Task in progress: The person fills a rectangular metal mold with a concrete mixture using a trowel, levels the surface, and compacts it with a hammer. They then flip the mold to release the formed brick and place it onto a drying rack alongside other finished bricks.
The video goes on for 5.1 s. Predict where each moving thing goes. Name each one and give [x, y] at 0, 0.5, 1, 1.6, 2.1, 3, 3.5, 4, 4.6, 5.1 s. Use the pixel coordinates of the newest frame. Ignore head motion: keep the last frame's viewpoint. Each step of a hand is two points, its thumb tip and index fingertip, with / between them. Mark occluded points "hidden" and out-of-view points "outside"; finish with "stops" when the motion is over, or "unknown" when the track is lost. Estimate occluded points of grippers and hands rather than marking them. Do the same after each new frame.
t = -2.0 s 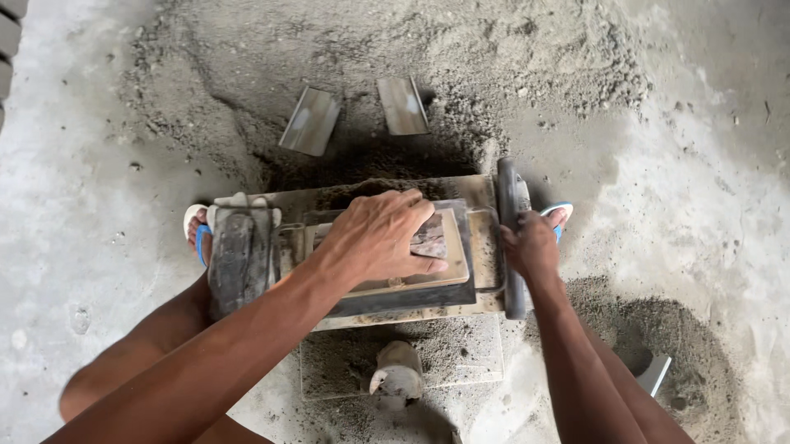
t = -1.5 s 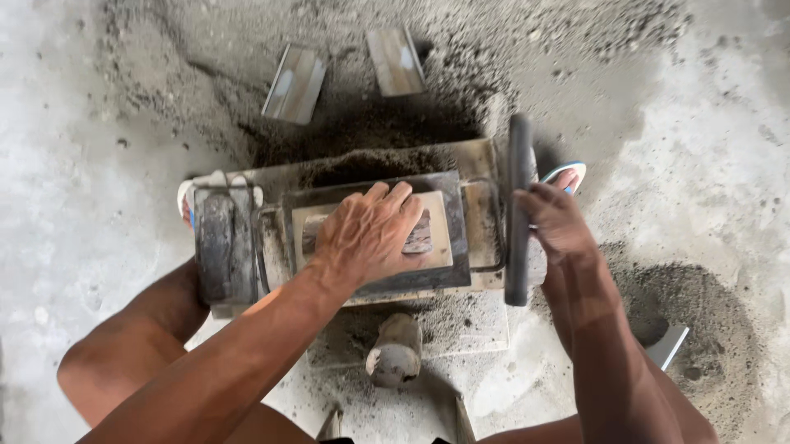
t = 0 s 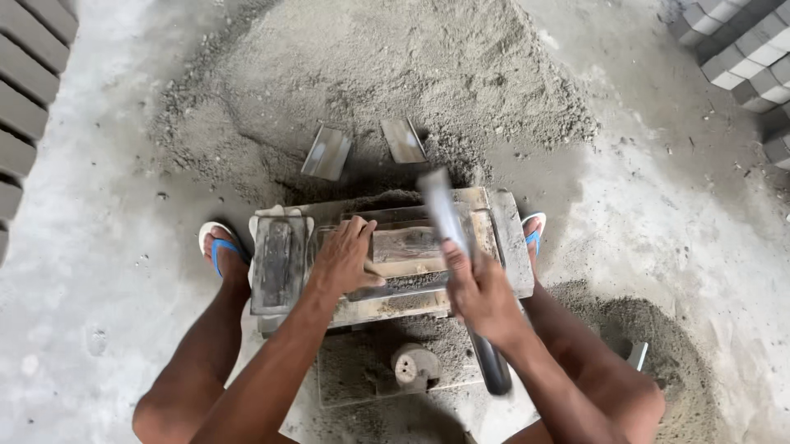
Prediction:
wooden tamping block with handle: [395, 248] [390, 252] [392, 258] [407, 257] [405, 238] [249, 419] [238, 441] stops
dark metal pipe: [467, 284] [462, 277] [449, 316] [516, 276] [491, 240] stops
flat gray metal scoop trowel: [637, 356] [637, 356] [637, 356] [637, 356] [637, 356] hidden hidden hidden [630, 413] [535, 387]
left hand: [380, 276]/[372, 223] [378, 290]/[374, 231] [371, 283]/[368, 224] [444, 261]/[423, 224] [420, 256]/[404, 228] [210, 415]/[186, 409] [358, 279]/[349, 255] [504, 200]/[488, 169] [696, 369]/[668, 361] [685, 364]/[647, 364]
right hand: [440, 244]/[429, 291] [444, 268]/[447, 279] [429, 260]/[426, 307] [498, 237]/[504, 267] [473, 243]/[450, 211] [179, 417]/[164, 396] [449, 228]/[461, 211] [614, 247]/[599, 244] [653, 416]/[649, 420] [545, 374]/[548, 374]

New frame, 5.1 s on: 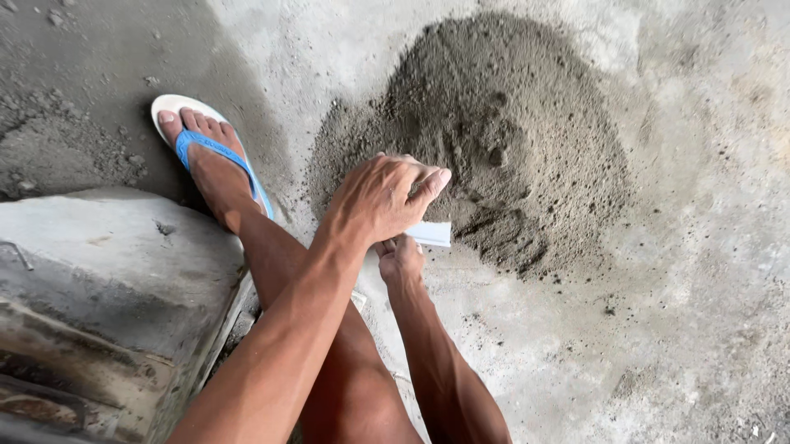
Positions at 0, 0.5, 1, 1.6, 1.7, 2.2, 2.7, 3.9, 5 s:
flat gray metal scoop trowel: [413, 232] [451, 156] outside outside outside outside outside outside [471, 186]
left hand: [443, 178]/[421, 200] [250, 235]/[281, 168] outside outside outside outside outside outside [447, 200]/[433, 154]
right hand: [395, 237]/[398, 233] [436, 193]/[461, 196] outside outside outside outside outside outside [461, 179]/[469, 136]

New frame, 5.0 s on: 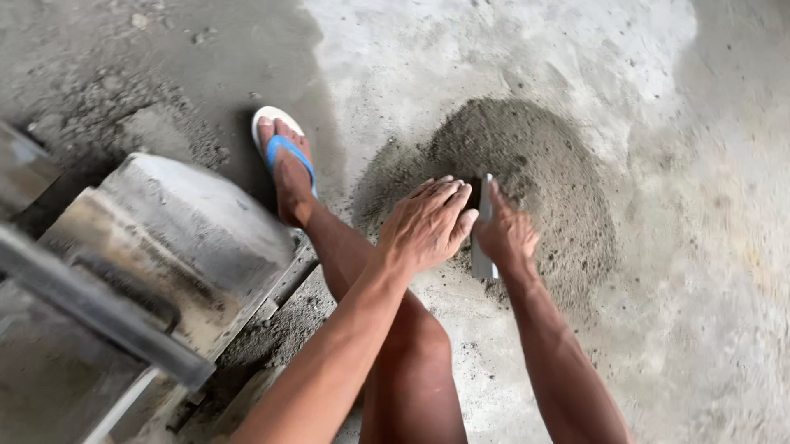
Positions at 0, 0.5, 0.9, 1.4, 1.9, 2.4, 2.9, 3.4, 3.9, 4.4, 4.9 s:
dark metal pipe: [80, 296] [80, 296] [80, 296] [163, 265] [172, 265] [168, 377] outside outside [79, 442] outside [229, 239]
flat gray metal scoop trowel: [485, 228] [455, 233] stops
dark metal press lid with handle: outside outside outside outside [67, 377] [65, 394] [69, 377] [69, 358] [72, 351] [72, 353] [105, 367]
rectangular metal brick mold: [56, 364] [56, 364] [56, 364] [56, 364] [56, 364] [56, 364] [56, 364] [56, 364] [56, 364] [56, 364] [123, 357]
left hand: [476, 221]/[467, 191] outside outside outside [76, 398]/[23, 389] [73, 396]/[2, 385] outside outside [67, 439]/outside outside outside
right hand: [479, 221]/[489, 190] outside outside [180, 290]/[213, 282] [193, 277]/[215, 269] [75, 354]/[135, 296] outside outside [6, 439]/outside outside/[125, 442] [185, 228]/[230, 221]

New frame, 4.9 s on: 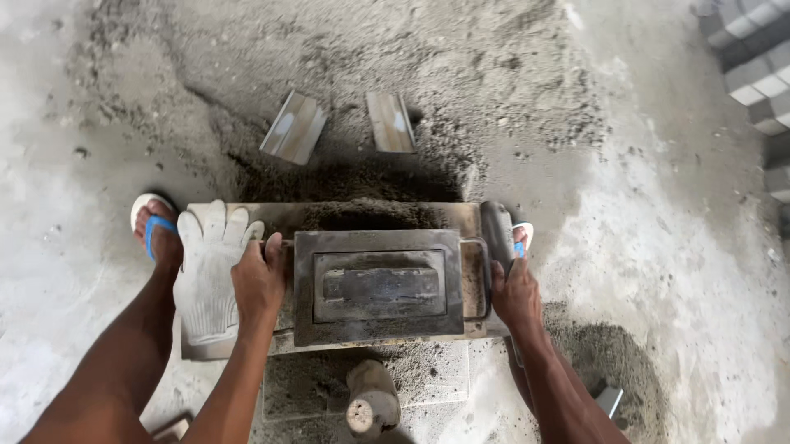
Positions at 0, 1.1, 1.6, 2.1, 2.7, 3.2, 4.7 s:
dark metal pipe: [509, 290] [495, 263] stops
dark metal press lid with handle: [379, 286] [364, 244] outside outside outside outside [213, 277]
rectangular metal brick mold: [379, 286] [364, 242] [383, 436] [376, 392] stops
left hand: [271, 236]/[272, 258] [276, 164]/[268, 190] [274, 383]/[274, 405] [287, 369]/[287, 387] [340, 414]/[342, 405] outside/[379, 423] [286, 393]/[292, 378]
right hand: [491, 261]/[505, 277] [467, 235]/[460, 234] [484, 385]/[461, 404] [474, 365]/[464, 385] [443, 430]/[439, 405] outside/[403, 427] [463, 386]/[432, 378]

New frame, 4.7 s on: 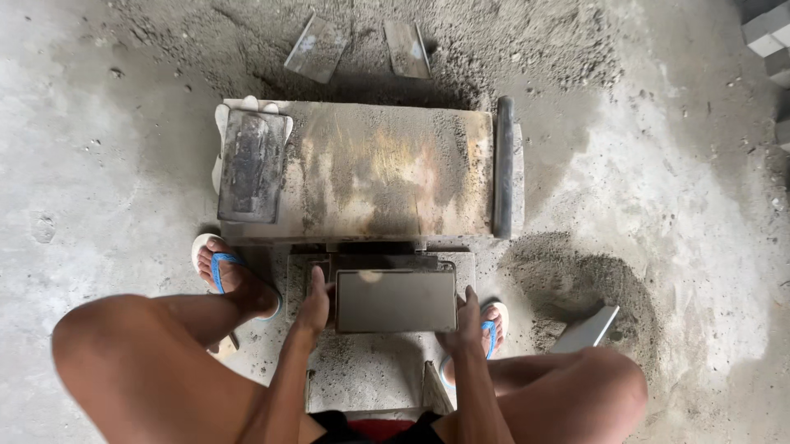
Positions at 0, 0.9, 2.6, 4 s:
fresh gray concrete brick: [395, 301] hidden outside outside

